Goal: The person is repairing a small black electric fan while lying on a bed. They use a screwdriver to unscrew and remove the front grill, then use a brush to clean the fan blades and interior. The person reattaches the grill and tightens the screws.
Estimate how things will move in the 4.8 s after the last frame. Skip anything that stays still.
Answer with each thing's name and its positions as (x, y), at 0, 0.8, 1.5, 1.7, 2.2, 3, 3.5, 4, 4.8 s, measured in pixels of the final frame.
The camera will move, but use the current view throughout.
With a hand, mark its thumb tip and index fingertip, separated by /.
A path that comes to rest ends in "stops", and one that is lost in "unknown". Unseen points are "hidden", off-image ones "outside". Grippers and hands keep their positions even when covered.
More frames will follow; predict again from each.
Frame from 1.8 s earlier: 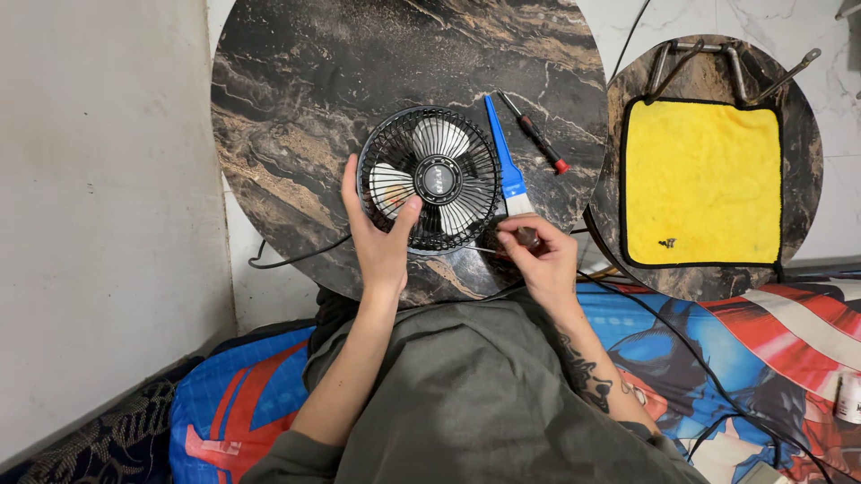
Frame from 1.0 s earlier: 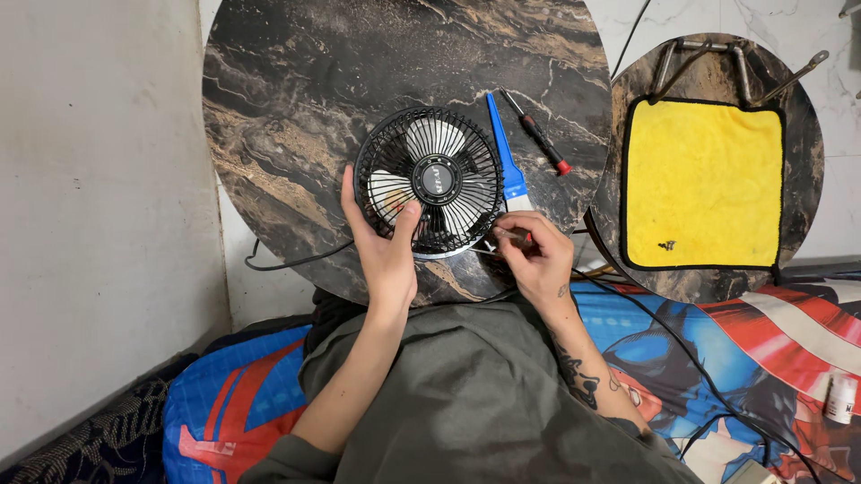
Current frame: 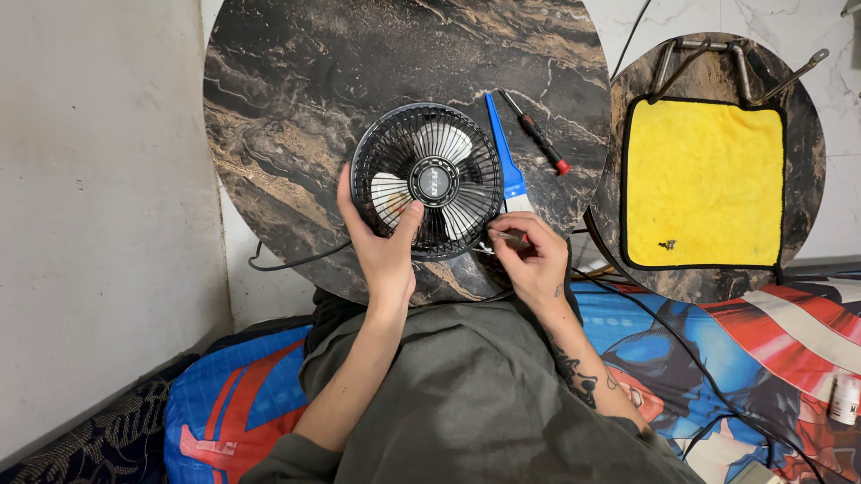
stubby red-handled screwdriver: (517, 241) (537, 230) (527, 238) (510, 245) (507, 245) (502, 246) (514, 236) stops
right hand: (497, 237)/(500, 226) (515, 223)/(511, 217) (507, 231)/(509, 223) (503, 239)/(502, 224) (501, 248)/(494, 227) (496, 240)/(494, 226) (488, 234)/(495, 226) stops

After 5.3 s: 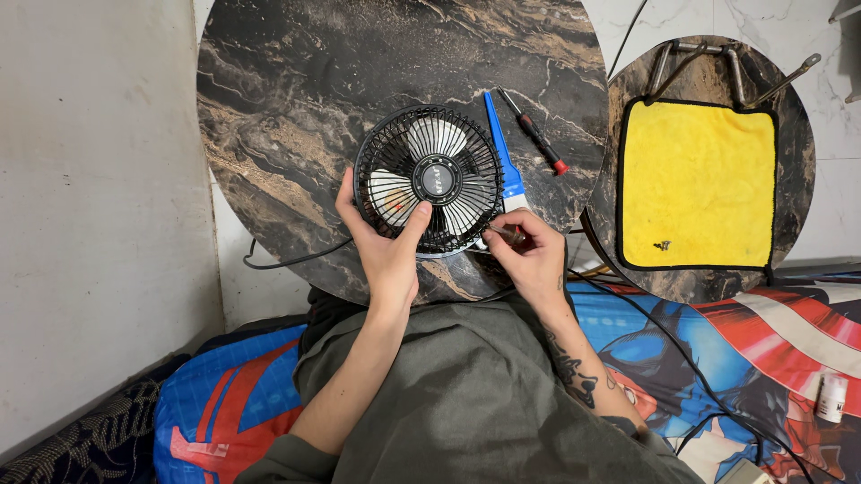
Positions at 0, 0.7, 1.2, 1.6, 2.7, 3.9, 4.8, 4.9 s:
stubby red-handled screwdriver: (513, 235) (556, 227) (527, 228) (521, 229) stops
right hand: (488, 234)/(492, 227) (543, 236)/(545, 211) (526, 241)/(535, 216) (521, 240)/(527, 211) (506, 238)/(496, 204) (513, 234)/(520, 208) (505, 242)/(511, 212) (499, 238)/(521, 216)

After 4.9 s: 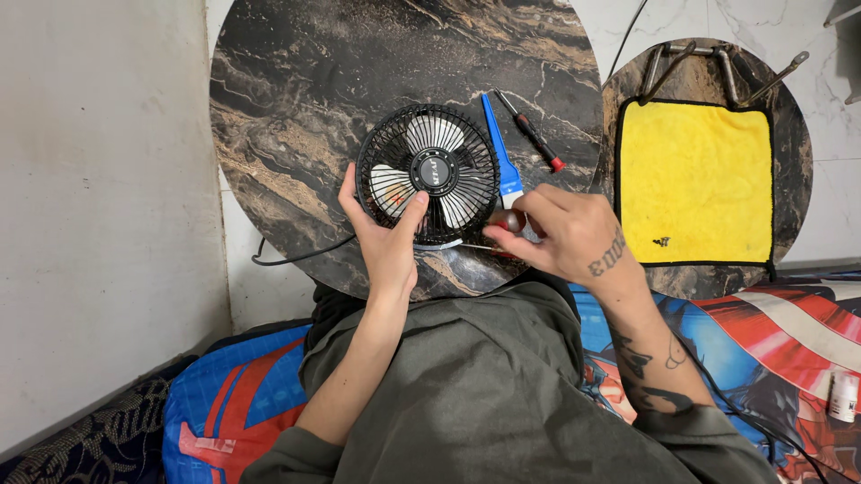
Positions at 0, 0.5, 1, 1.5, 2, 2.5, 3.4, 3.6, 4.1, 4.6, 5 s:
left hand: (421, 197)/(357, 162) (422, 197)/(363, 159) (425, 196)/(370, 153) (426, 191)/(375, 146) (428, 184)/(377, 142) stops
right hand: (494, 233)/(514, 212) (483, 232)/(487, 203) (490, 237)/(503, 210) (498, 237)/(490, 195) (487, 227)/(497, 187) (498, 232)/(510, 193) (487, 237)/(515, 213) (486, 236)/(499, 200) (497, 234)/(519, 217) (501, 241)/(496, 207) (491, 232)/(520, 220)

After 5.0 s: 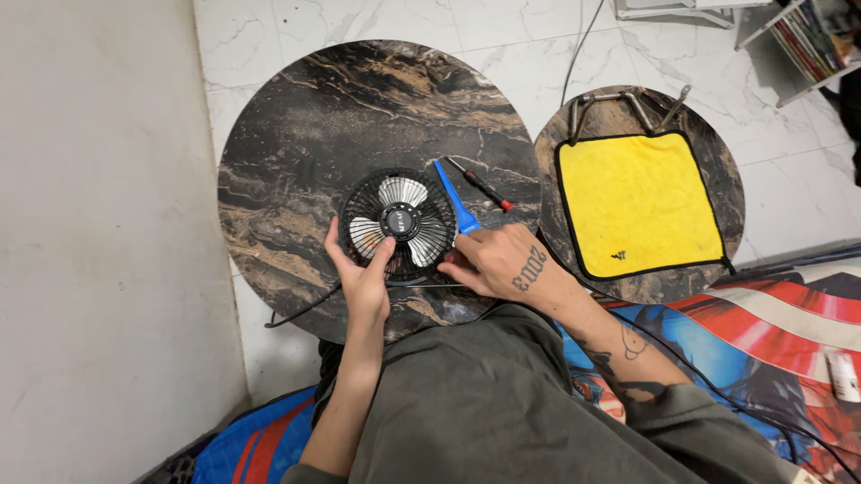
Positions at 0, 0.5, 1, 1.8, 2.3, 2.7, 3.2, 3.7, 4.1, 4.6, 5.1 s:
stubby red-handled screwdriver: (453, 258) hidden hidden (634, 250) (662, 273) (611, 266) (538, 257) (456, 275) (458, 268) (460, 268) (451, 270)
left hand: (387, 241)/(341, 216) (387, 240)/(343, 216) (390, 240)/(346, 216) (373, 233)/(353, 229) (364, 232)/(356, 200) (379, 227)/(360, 204) (379, 239)/(348, 213) (383, 242)/(328, 235) (384, 243)/(337, 236) stops
right hand: (444, 270)/(467, 255) (448, 280)/(442, 252) (436, 271)/(469, 258) (647, 253)/(635, 241) (643, 264)/(650, 262) (622, 263)/(628, 257) (514, 254)/(514, 248) (435, 273)/(436, 267) (434, 265)/(436, 262) (436, 263)/(437, 262) (428, 267)/(432, 264)

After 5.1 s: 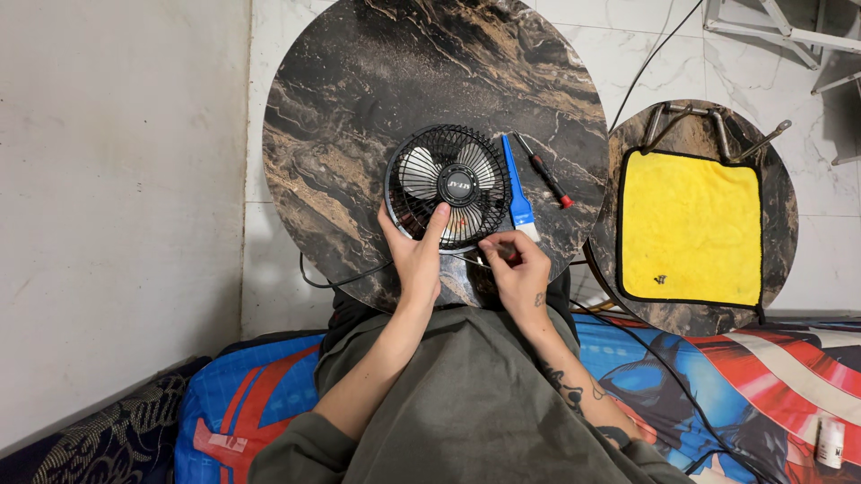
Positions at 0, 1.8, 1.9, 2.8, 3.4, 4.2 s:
left hand: (441, 209)/(395, 189) (440, 209)/(397, 188) (440, 209)/(396, 188) (441, 209)/(397, 188) (441, 210)/(397, 188) (477, 253)/(464, 224)
right hand: (484, 243)/(489, 241) (510, 256)/(513, 239) (509, 256)/(512, 238) (494, 262)/(496, 223) (493, 248)/(519, 242) (494, 255)/(522, 253)

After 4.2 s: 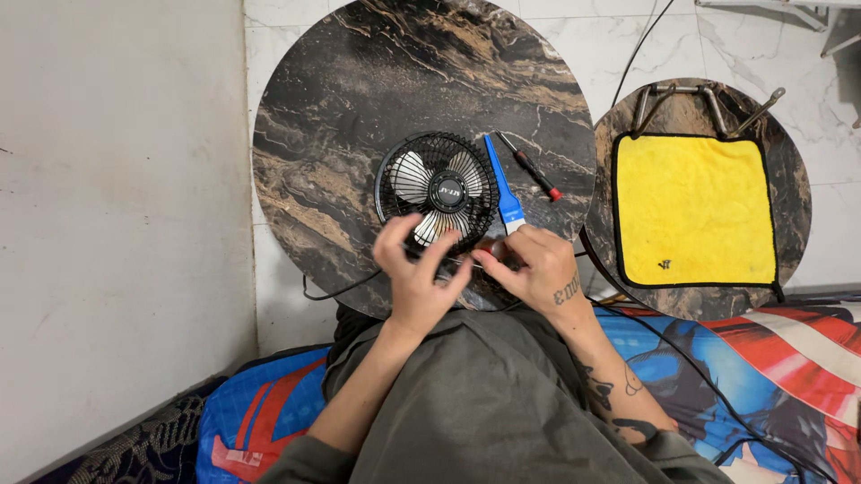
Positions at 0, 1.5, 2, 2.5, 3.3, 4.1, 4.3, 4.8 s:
small black electric fan: (437, 192) (438, 194) (438, 196) (438, 194) (426, 173) (418, 172) (411, 174) (418, 172)
stubby red-handled screwdriver: (494, 249) (494, 254) (492, 244) (475, 264) (484, 234) (487, 231) (491, 228) (489, 238)
left hand: (464, 255)/(445, 228) (489, 265)/(482, 245) (410, 218)/(382, 186) (425, 191)/(397, 167) (430, 194)/(370, 164) (410, 196)/(358, 175) (405, 194)/(356, 174) (421, 197)/(357, 172)
right hand: (480, 256)/(507, 252) (495, 268)/(498, 240) (495, 275)/(479, 253) (478, 279)/(487, 259) (483, 245)/(495, 230) (476, 242)/(489, 219) (479, 239)/(489, 218) (468, 228)/(492, 226)

